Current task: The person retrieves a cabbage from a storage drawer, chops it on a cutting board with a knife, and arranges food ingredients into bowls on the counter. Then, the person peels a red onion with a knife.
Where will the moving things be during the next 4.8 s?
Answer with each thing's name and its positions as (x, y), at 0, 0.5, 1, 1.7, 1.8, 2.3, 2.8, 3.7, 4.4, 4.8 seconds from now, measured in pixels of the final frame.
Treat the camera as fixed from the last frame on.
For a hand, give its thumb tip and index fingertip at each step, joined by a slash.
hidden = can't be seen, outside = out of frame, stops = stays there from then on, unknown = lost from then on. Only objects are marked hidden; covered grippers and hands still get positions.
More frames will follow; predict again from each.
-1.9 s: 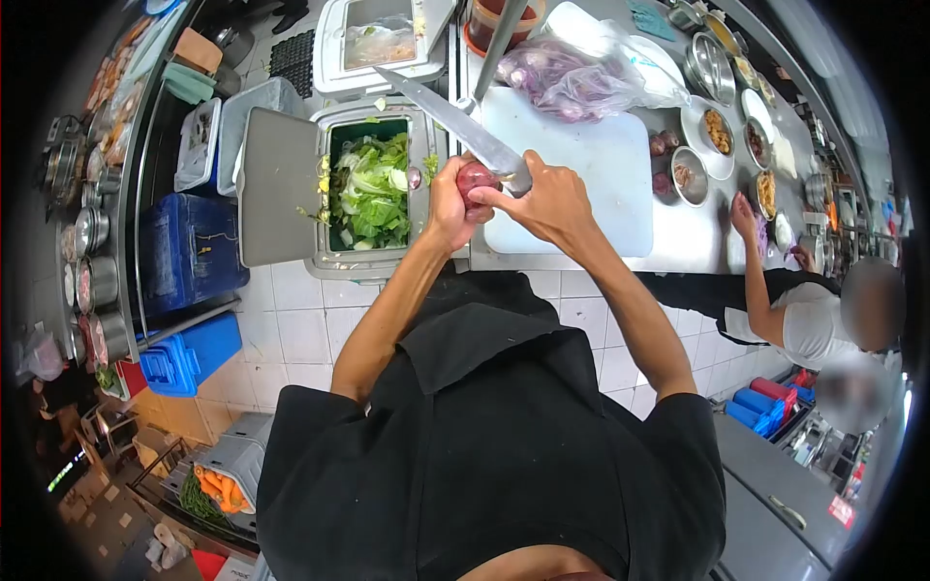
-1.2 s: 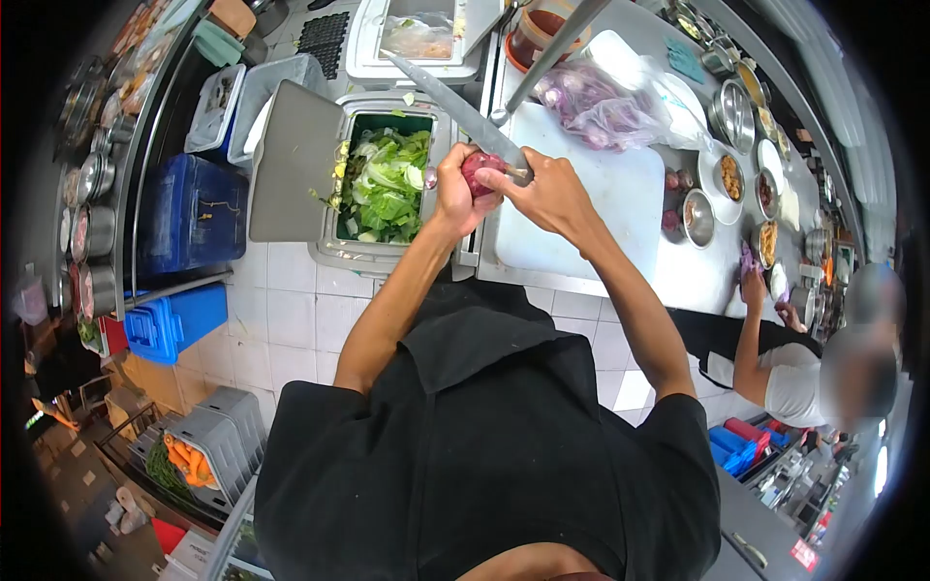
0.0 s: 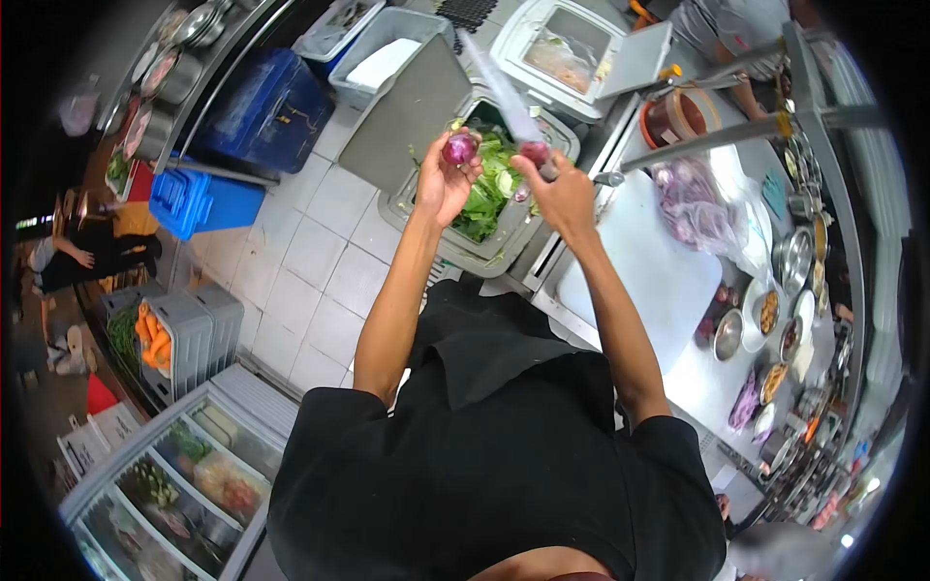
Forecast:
large knife with yellow handle: (516, 113) (528, 122) (545, 140) (581, 127) (577, 125) (564, 125) (560, 114) (557, 134) (590, 137) (598, 135)
red onion: (461, 148) (462, 164) (525, 165) (571, 157) (563, 154) (568, 165) (568, 146) (497, 152) (542, 151) (550, 147)
left hand: (441, 131)/(467, 127) (442, 140)/(474, 138) (516, 138)/(538, 154) (570, 124)/(576, 153) (563, 119)/(572, 149) (568, 130)/(580, 158) (551, 119)/(569, 136) (477, 149)/(499, 125) (519, 152)/(543, 128) (536, 147)/(554, 124)
right hand: (514, 157)/(542, 165) (516, 141)/(555, 152) (522, 186)/(579, 177) (566, 165)/(609, 167) (561, 165)/(607, 160) (558, 177)/(601, 165) (561, 158)/(580, 159) (556, 147)/(571, 162) (580, 159)/(582, 175) (590, 159)/(593, 171)

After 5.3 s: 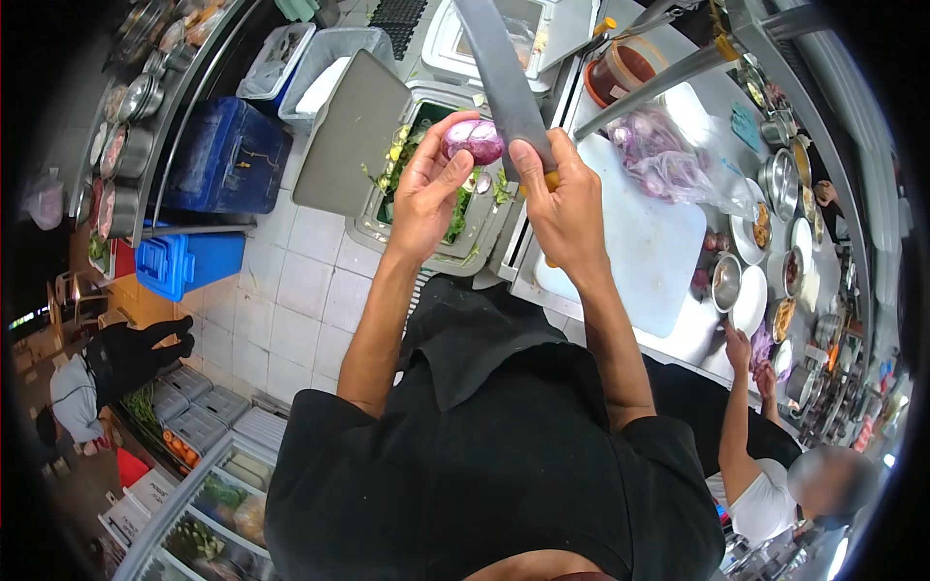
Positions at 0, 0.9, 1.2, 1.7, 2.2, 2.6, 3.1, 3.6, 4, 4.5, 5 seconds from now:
large knife with yellow handle: (517, 116) (549, 128) (531, 128) (545, 127) (541, 123) (545, 124) (526, 127) (529, 126) (512, 130) (519, 135) (497, 137)
red onion: (474, 142) (479, 148) (482, 156) (471, 155) (469, 153) (463, 155) (464, 173) (449, 179) (445, 173) stops
left hand: (468, 144)/(474, 110) (479, 161)/(471, 120) (482, 172)/(471, 124) (483, 179)/(451, 126) (483, 179)/(448, 122) (491, 184)/(439, 129) (507, 207)/(470, 131) (483, 212)/(464, 153) (415, 172)/(453, 151) (427, 157)/(434, 154) (431, 150)/(455, 150)
right hand: (515, 144)/(530, 152) (501, 171)/(527, 148) (494, 172)/(522, 157) (488, 169)/(514, 137) (489, 166)/(505, 148) (492, 163)/(507, 147) (485, 178)/(492, 157) (486, 190)/(491, 168) (472, 200)/(473, 176) (471, 175)/(478, 164) (459, 187)/(469, 182)

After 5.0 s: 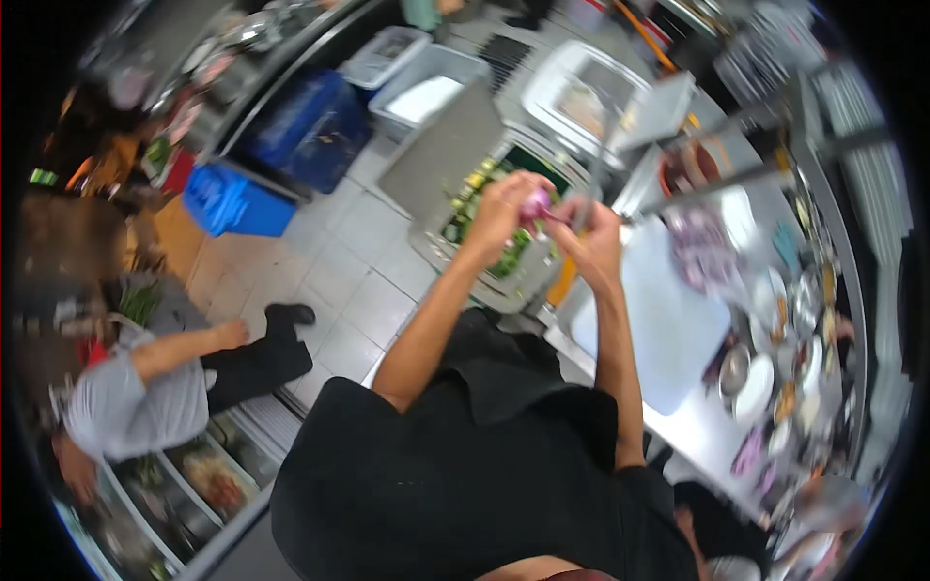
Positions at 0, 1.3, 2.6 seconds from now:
large knife with yellow handle: (591, 189) (566, 172) (528, 180)
red onion: (535, 203) (517, 203) (447, 201)
left hand: (536, 181)/(553, 188) (517, 173)/(534, 184) (442, 172)/(454, 184)
right hand: (548, 220)/(557, 218) (550, 221)/(558, 210) (517, 216)/(538, 209)

